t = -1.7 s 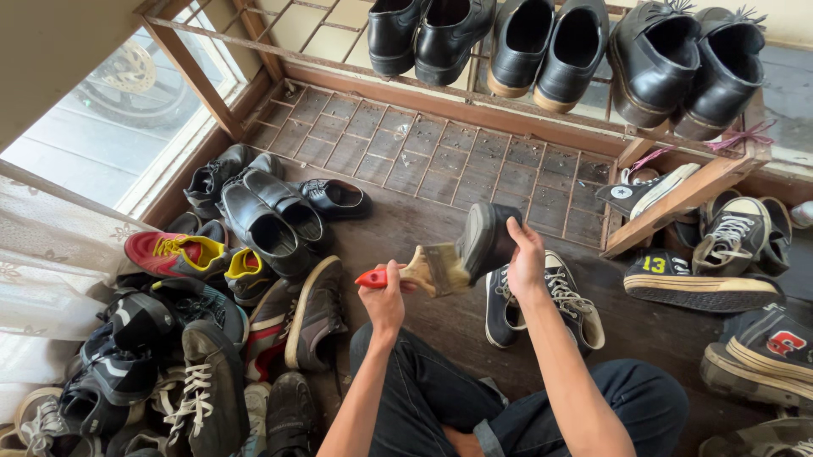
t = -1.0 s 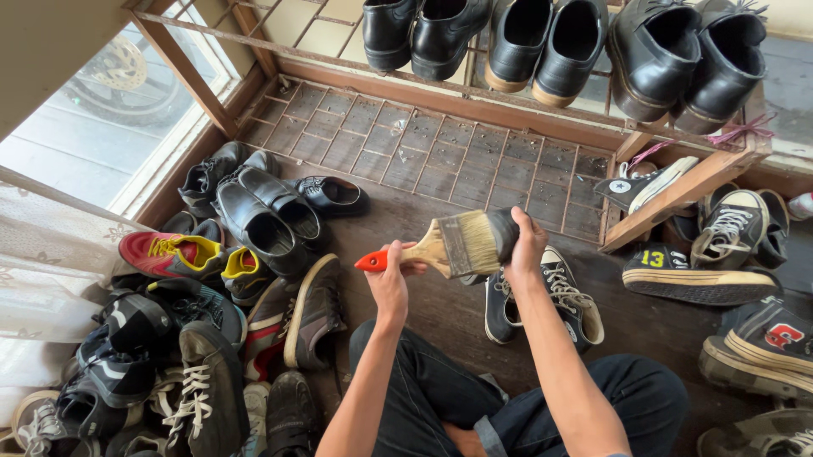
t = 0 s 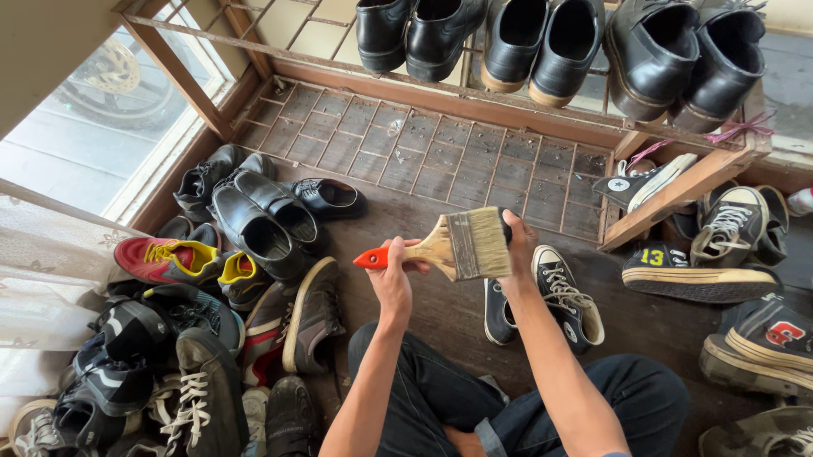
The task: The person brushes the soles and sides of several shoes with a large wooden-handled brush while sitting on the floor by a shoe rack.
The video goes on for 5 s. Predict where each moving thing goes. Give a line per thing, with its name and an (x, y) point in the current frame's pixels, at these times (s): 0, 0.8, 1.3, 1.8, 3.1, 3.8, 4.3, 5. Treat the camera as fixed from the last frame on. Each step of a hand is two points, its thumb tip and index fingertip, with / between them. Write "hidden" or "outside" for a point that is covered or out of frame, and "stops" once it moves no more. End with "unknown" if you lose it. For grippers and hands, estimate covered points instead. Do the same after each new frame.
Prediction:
wide wooden brush with red-tipped handle: (438, 249) (423, 242) (411, 235) (421, 244) (446, 228) (455, 251) (464, 274) (463, 256)
black shoe with gray sole: (506, 231) (488, 247) (489, 246) (483, 247) (489, 249) (491, 229) stops
left hand: (396, 240)/(417, 243) (417, 232)/(419, 236) (379, 219)/(397, 226) (423, 227)/(416, 242) (424, 234)/(428, 228) (451, 268)/(449, 260) (456, 305)/(454, 294) (458, 280)/(455, 270)
right hand: (508, 213)/(502, 221) (519, 218)/(510, 219) (515, 220)/(502, 222) (517, 220)/(509, 222) (505, 210)/(494, 217) (523, 200)/(514, 199) (532, 197)/(518, 194) (527, 196)/(511, 194)

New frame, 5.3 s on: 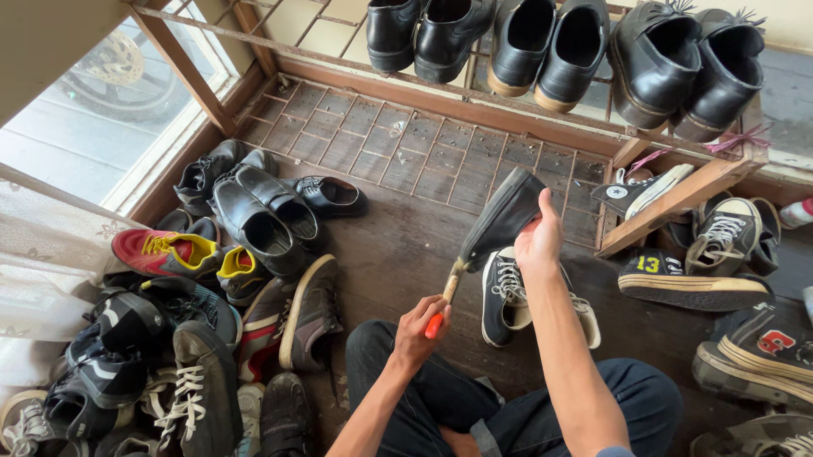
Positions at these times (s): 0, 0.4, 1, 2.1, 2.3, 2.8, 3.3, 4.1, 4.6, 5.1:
wide wooden brush with red-tipped handle: (451, 287) (459, 246) (414, 278) (416, 266) (417, 245) (429, 272) (441, 257) (443, 242) (395, 224) (436, 236)
black shoe with gray sole: (502, 220) (495, 227) (497, 225) (486, 228) (484, 233) (492, 241) (485, 242) (494, 245) (472, 243) (502, 240)
left hand: (450, 308)/(446, 302) (453, 264)/(451, 258) (399, 274)/(408, 278) (415, 254)/(410, 266) (421, 234)/(426, 229) (482, 276)/(459, 222) (455, 261)/(452, 240) (437, 231)/(438, 238) (389, 220)/(390, 222) (414, 218)/(423, 225)
right hand: (548, 191)/(533, 187) (525, 202)/(509, 199) (550, 203)/(532, 194) (538, 203)/(520, 196) (532, 202)/(515, 199) (521, 220)/(503, 219) (514, 239)/(513, 234) (507, 246)/(501, 239) (512, 244)/(504, 234) (501, 241)/(499, 236)

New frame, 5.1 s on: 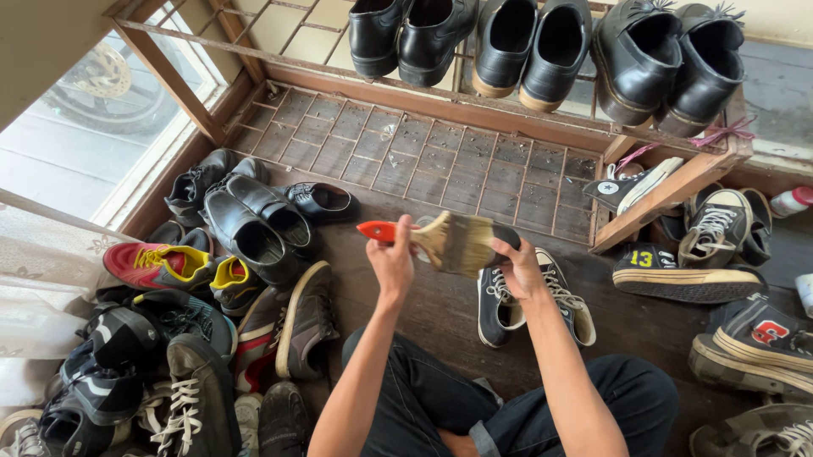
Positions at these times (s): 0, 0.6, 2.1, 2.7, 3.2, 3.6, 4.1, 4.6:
wide wooden brush with red-tipped handle: (429, 239) (419, 242) (403, 240) (458, 250) (383, 233) (435, 241) (408, 225) (425, 234)
black shoe with gray sole: (495, 241) (478, 234) (478, 237) (449, 227) (471, 240) (488, 246) (469, 255) (491, 256)
left hand: (407, 221)/(416, 228) (419, 236)/(414, 240) (382, 234)/(389, 236) (435, 239)/(440, 241) (376, 220)/(376, 230) (425, 222)/(422, 233) (409, 218)/(402, 223) (411, 213)/(414, 225)
right hand: (495, 242)/(493, 237) (512, 236)/(505, 228) (525, 225)/(509, 225) (516, 228)/(498, 227) (512, 249)/(499, 235) (486, 259)/(488, 243) (495, 278)/(491, 255) (491, 278)/(493, 258)

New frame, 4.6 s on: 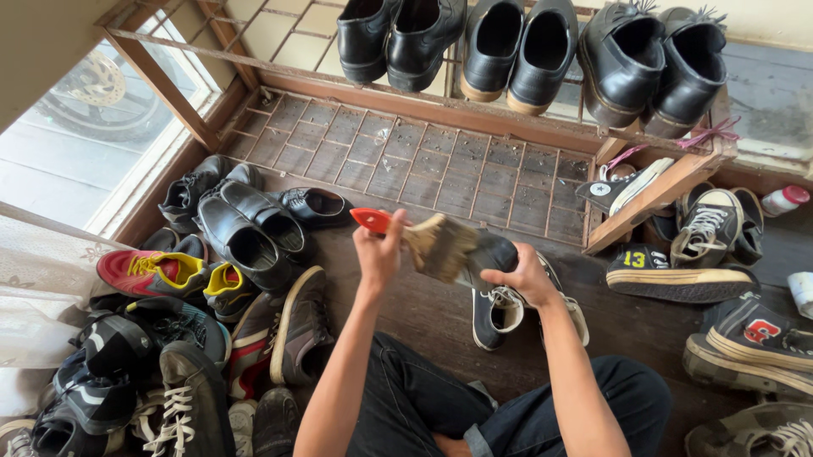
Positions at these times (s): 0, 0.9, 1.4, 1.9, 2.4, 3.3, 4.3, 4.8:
wide wooden brush with red-tipped handle: (418, 237) (418, 241) (427, 238) (407, 255) (454, 261) (445, 257) (425, 248) (402, 243)
black shoe with gray sole: (484, 258) (491, 251) (479, 244) (475, 241) (475, 230) (444, 232) (499, 246) (467, 252)
left hand: (404, 217)/(407, 228) (392, 220)/(405, 229) (429, 240)/(425, 239) (383, 244)/(394, 250) (442, 259)/(441, 261) (429, 250)/(432, 253) (398, 228)/(411, 238) (396, 232)/(394, 241)
right hand: (484, 280)/(486, 260) (489, 262)/(492, 249) (499, 249)/(496, 238) (518, 238)/(502, 232) (524, 225)/(506, 224) (509, 234)/(492, 231) (490, 246)/(490, 243) (495, 252)/(490, 243)

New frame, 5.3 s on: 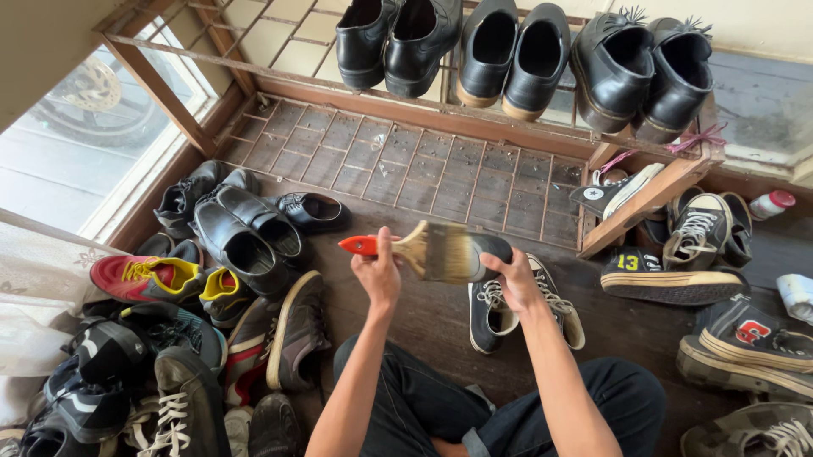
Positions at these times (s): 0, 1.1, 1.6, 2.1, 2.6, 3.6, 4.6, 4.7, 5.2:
wide wooden brush with red-tipped handle: (410, 249) (413, 236) (395, 232) (432, 250) (449, 259) (457, 265) (397, 260) (391, 265) (436, 245)
black shoe with gray sole: (484, 254) (460, 262) (467, 259) (484, 243) (474, 243) (469, 237) (479, 232) (478, 233) (498, 229)
left hand: (385, 228)/(399, 237) (418, 231)/(409, 237) (376, 209)/(381, 223) (419, 243)/(419, 247) (446, 278)/(437, 268) (458, 292)/(449, 281) (376, 254)/(385, 256) (373, 257)/(379, 261) (408, 242)/(419, 245)
right hand: (483, 255)/(484, 250) (473, 287)/(473, 267) (480, 281)/(479, 258) (480, 250)/(482, 242) (498, 226)/(481, 225) (512, 221)/(495, 218) (531, 226)/(513, 217) (533, 225)/(516, 215) (519, 225)/(499, 218)

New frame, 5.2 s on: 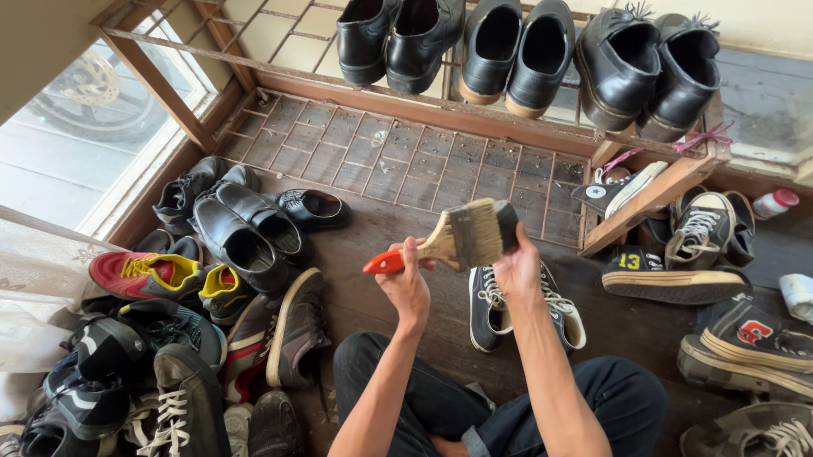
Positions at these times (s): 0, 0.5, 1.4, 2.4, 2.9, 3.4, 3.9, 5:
wide wooden brush with red-tipped handle: (438, 244) (397, 258) (387, 251) (401, 242) (405, 243) (417, 240) (397, 237) (440, 273)
black shoe with gray sole: (500, 227) (480, 235) (470, 249) (470, 256) (479, 258) (477, 258) (467, 256) (482, 230)
left hand: (410, 241)/(421, 244) (384, 250)/(386, 255) (376, 239)/(378, 246) (396, 228)/(393, 238) (390, 220)/(395, 233) (397, 214)/(404, 229) (391, 221)/(388, 231) (438, 290)/(431, 282)
right hand: (521, 224)/(501, 216) (533, 229)/(511, 220) (532, 232)/(510, 228) (517, 233)/(500, 233) (515, 236)/(502, 237) (498, 239)/(485, 240) (507, 236)/(490, 237) (520, 215)/(506, 210)

